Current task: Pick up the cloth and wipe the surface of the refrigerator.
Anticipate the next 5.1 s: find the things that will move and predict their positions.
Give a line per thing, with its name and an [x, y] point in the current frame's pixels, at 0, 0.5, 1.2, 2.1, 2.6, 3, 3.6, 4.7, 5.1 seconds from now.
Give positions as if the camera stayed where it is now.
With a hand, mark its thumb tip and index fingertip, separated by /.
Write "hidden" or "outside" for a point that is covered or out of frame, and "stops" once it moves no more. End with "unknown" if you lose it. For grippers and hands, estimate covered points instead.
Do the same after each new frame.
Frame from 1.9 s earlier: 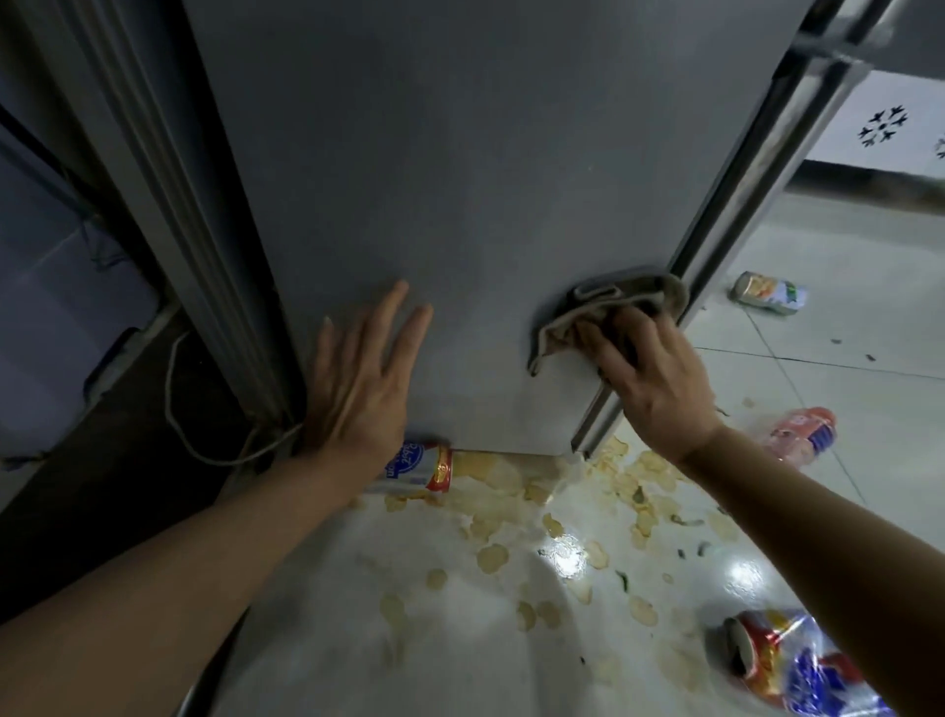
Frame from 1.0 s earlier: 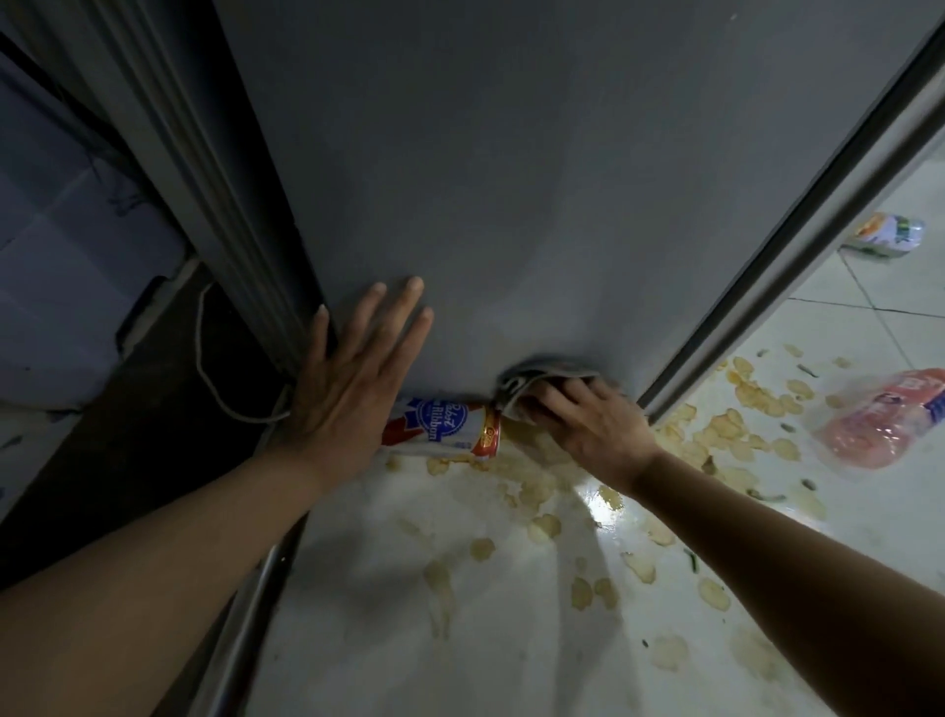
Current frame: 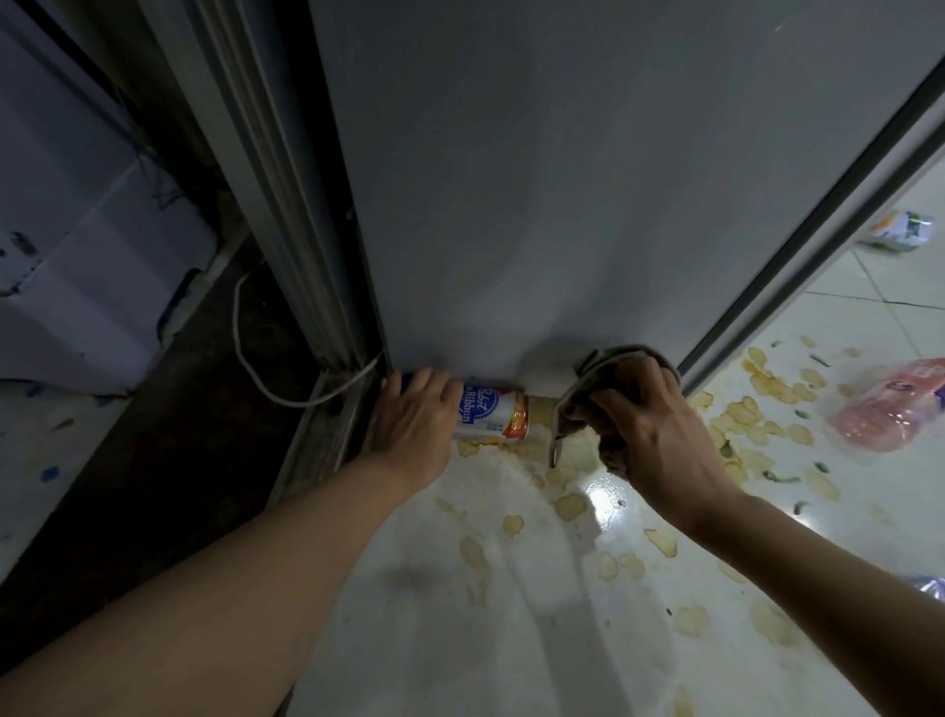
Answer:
grey-brown cleaning cloth: [602, 387] [644, 408] outside outside outside [660, 364] [473, 292] [488, 363] [416, 353]
uncrushed Pabst Blue Ribbon beer can: [472, 411] [474, 444] [800, 561] outside outside stops
left hand: [449, 431]/[461, 374] [460, 472]/[460, 398] [819, 625]/[818, 534] outside [783, 595]/[789, 476] [525, 470]/[505, 367] [417, 366]/[362, 268] [377, 400]/[373, 311] [356, 394]/[355, 320]
right hand: [602, 444]/[597, 399] [643, 459]/[636, 412] outside outside outside [668, 363]/[663, 334] [489, 324]/[454, 300] [496, 391]/[457, 378] [430, 395]/[389, 364]

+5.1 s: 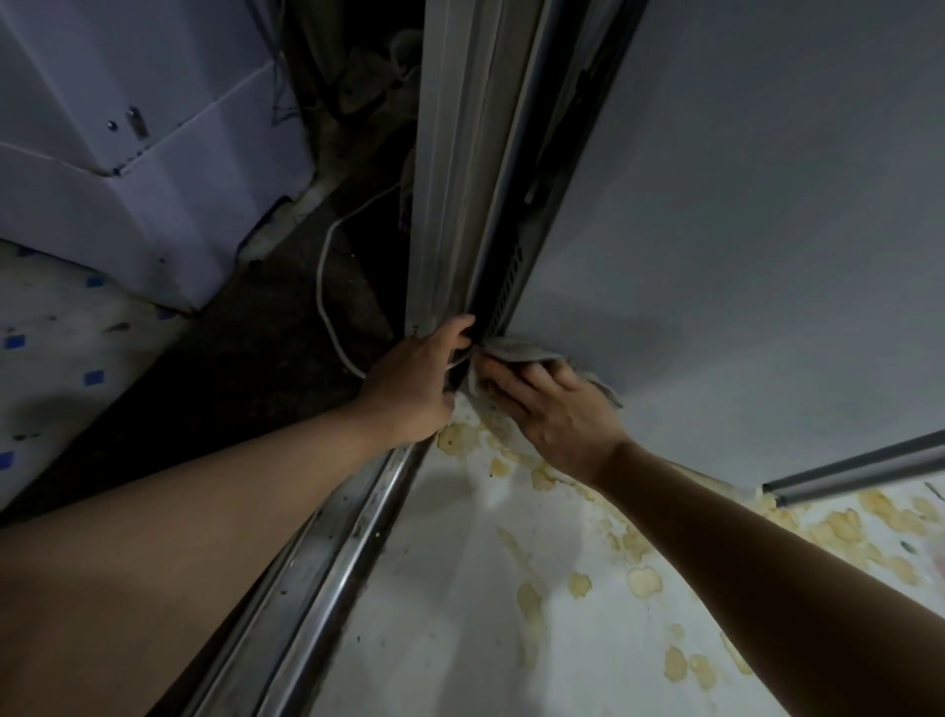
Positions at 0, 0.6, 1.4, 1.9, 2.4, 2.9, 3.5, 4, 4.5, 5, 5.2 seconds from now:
grey-brown cleaning cloth: [524, 365] [604, 419] [683, 450] [743, 478] [855, 513] [909, 559] [774, 502] [858, 477] outside outside outside
left hand: [451, 393]/[472, 310] [482, 422]/[499, 314] [523, 430]/[573, 381] [569, 439]/[618, 407] [723, 457]/[766, 435] [788, 492]/[871, 468] [809, 457]/[837, 435] [834, 437]/[900, 429] outside unknown
right hand: [527, 415]/[490, 367] [610, 470]/[561, 430] [695, 494]/[638, 455] [736, 519]/[682, 482] [813, 544]/[775, 510] outside/[941, 536] [761, 501]/[813, 473] [866, 498]/[898, 476] outside outside outside

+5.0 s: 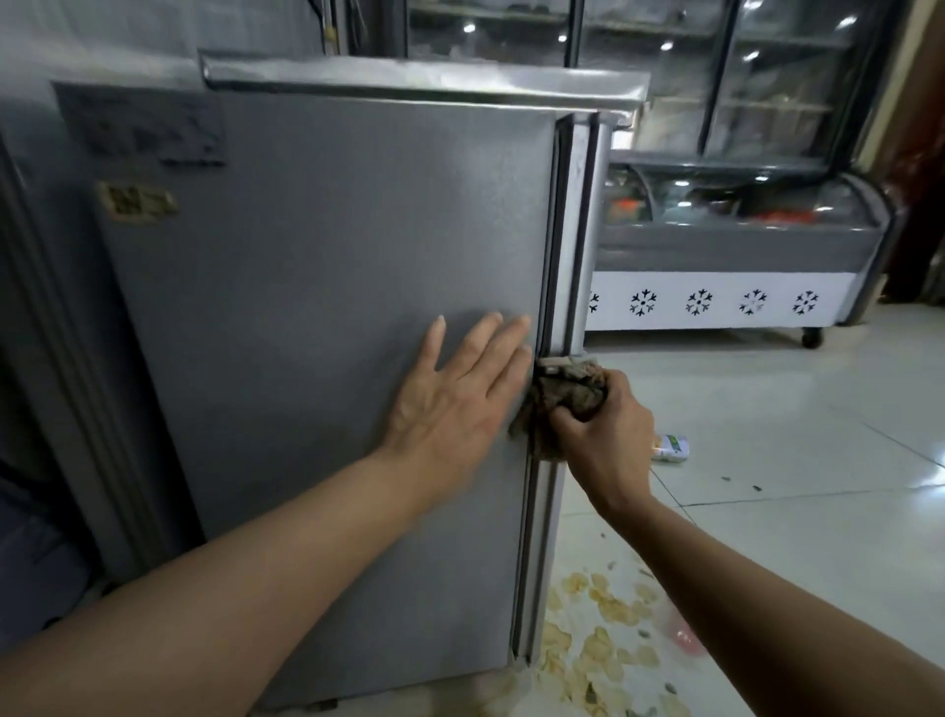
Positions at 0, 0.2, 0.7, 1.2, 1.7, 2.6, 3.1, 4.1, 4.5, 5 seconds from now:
grey-brown cleaning cloth: [561, 399] [563, 392] [561, 371] [582, 236] [592, 148] outside hidden outside outside outside
left hand: [477, 396]/[512, 341] [470, 306]/[526, 206] [489, 243]/[521, 109] [488, 246]/[518, 100] [492, 239]/[502, 132] outside unknown
right hand: [559, 406]/[581, 380] [560, 400]/[582, 376] [560, 367]/[585, 350] [579, 229]/[607, 214] [601, 114]/[615, 112] outside unknown

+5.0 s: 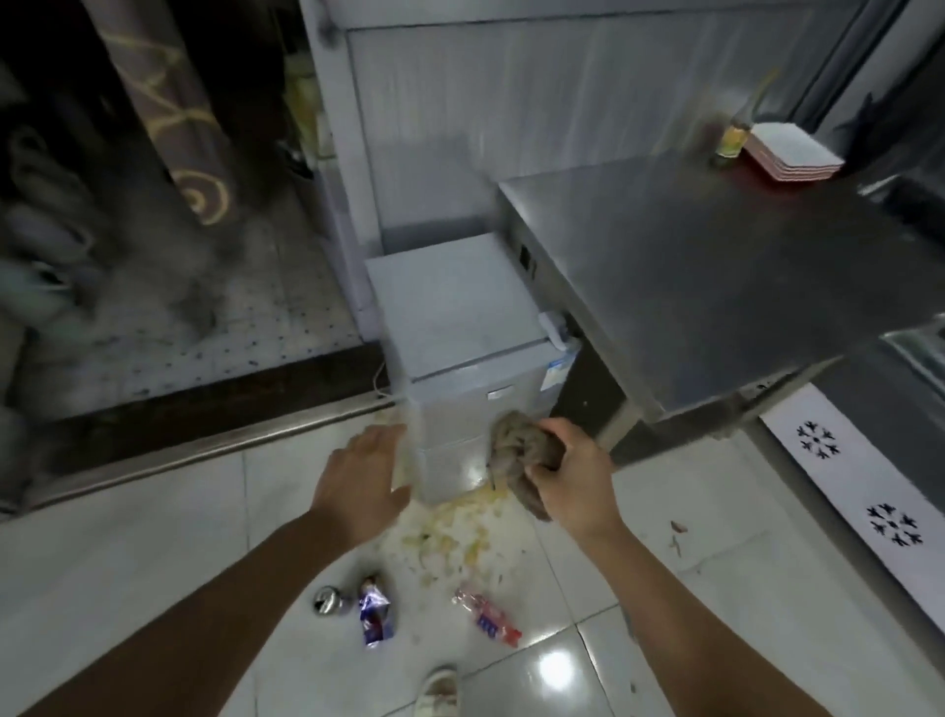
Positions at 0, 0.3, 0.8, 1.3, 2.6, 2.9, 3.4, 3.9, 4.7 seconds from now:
grey-brown cleaning cloth: [521, 455] [469, 416] [425, 383] [467, 373] [533, 362] [561, 349] [568, 369] [528, 377] [486, 389]
left hand: [413, 480]/[403, 417] [408, 448]/[392, 397] [429, 424]/[405, 387] [433, 424]/[417, 386] [492, 393]/[488, 376] [488, 390]/[487, 372] [468, 417]/[468, 387] [447, 417]/[438, 392] [429, 431]/[418, 409]
right hand: [532, 468]/[529, 428] [475, 433]/[478, 388] [439, 396]/[423, 370] [480, 396]/[472, 371] [545, 369]/[541, 358] [557, 362]/[570, 344] [547, 380]/[571, 360] [505, 393]/[520, 374] [460, 403]/[468, 391]

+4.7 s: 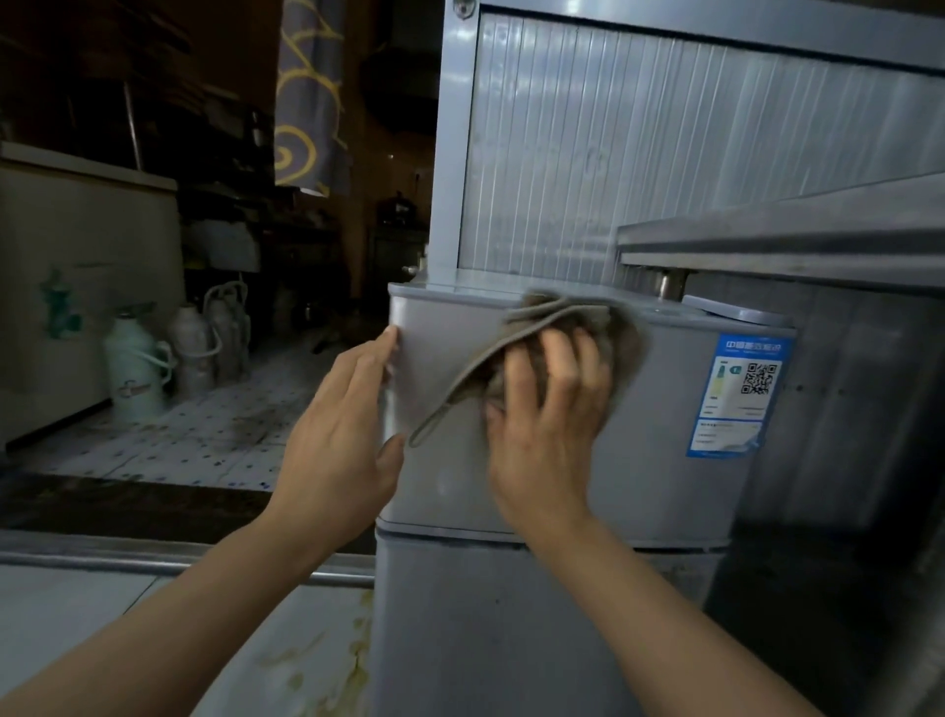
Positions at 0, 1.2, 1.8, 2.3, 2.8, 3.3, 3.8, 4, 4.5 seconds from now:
grey-brown cleaning cloth: [558, 347] [445, 332] [408, 476] [499, 437] [567, 452] [630, 423] [723, 511] [720, 534] [691, 542]
left hand: [407, 435]/[395, 321] [383, 463]/[359, 350] [324, 510]/[312, 398] [404, 503]/[383, 417] [444, 477]/[382, 453] [438, 479]/[383, 460] [438, 477]/[386, 456] [441, 477]/[391, 455] [417, 499]/[385, 508]
right hand: [494, 387]/[516, 333] [415, 399]/[409, 327] [404, 539]/[377, 503] [481, 486]/[463, 434] [529, 499]/[540, 443] [579, 475]/[603, 409] [681, 514]/[737, 492] [694, 524]/[721, 507] [645, 540]/[714, 523]

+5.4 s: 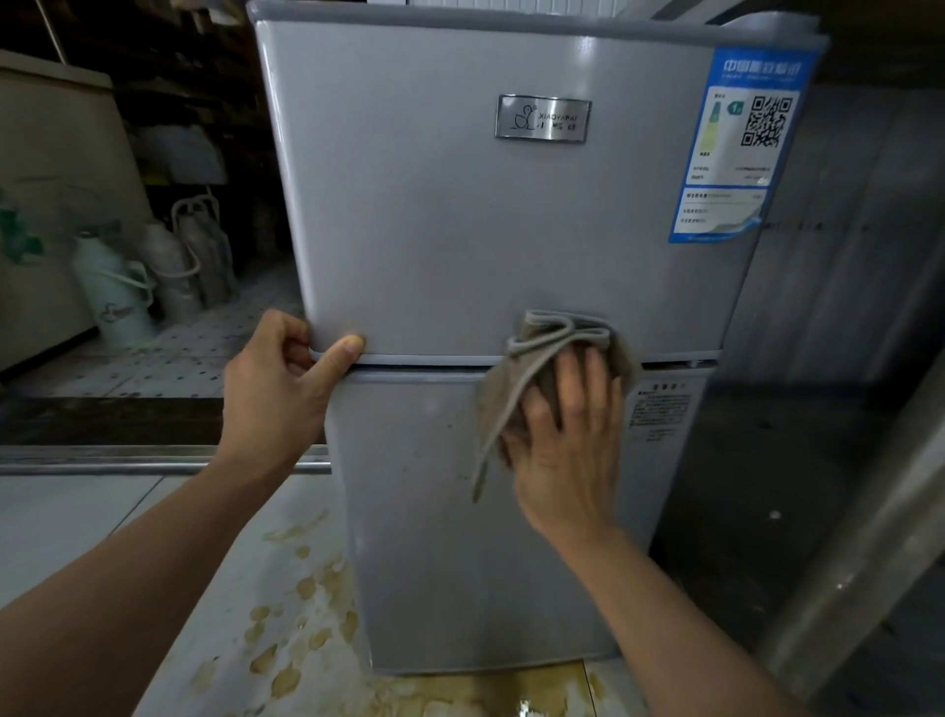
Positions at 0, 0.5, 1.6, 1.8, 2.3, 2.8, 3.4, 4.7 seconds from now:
grey-brown cleaning cloth: [552, 367] [513, 364] [330, 357] [359, 457] [380, 410] [453, 400] [542, 397] [589, 502]
left hand: [354, 331]/[318, 341] [357, 331]/[319, 343] [209, 375]/[235, 375] [207, 399]/[229, 394] [274, 396]/[301, 388] [356, 406]/[324, 407] [354, 412]/[320, 411] [352, 468]/[327, 460]
right hand: [503, 405]/[529, 365] [461, 400]/[486, 361] [325, 414]/[298, 375] [367, 513]/[334, 481] [380, 454]/[343, 421] [447, 442]/[420, 400] [511, 439]/[521, 393] [539, 530]/[566, 485]

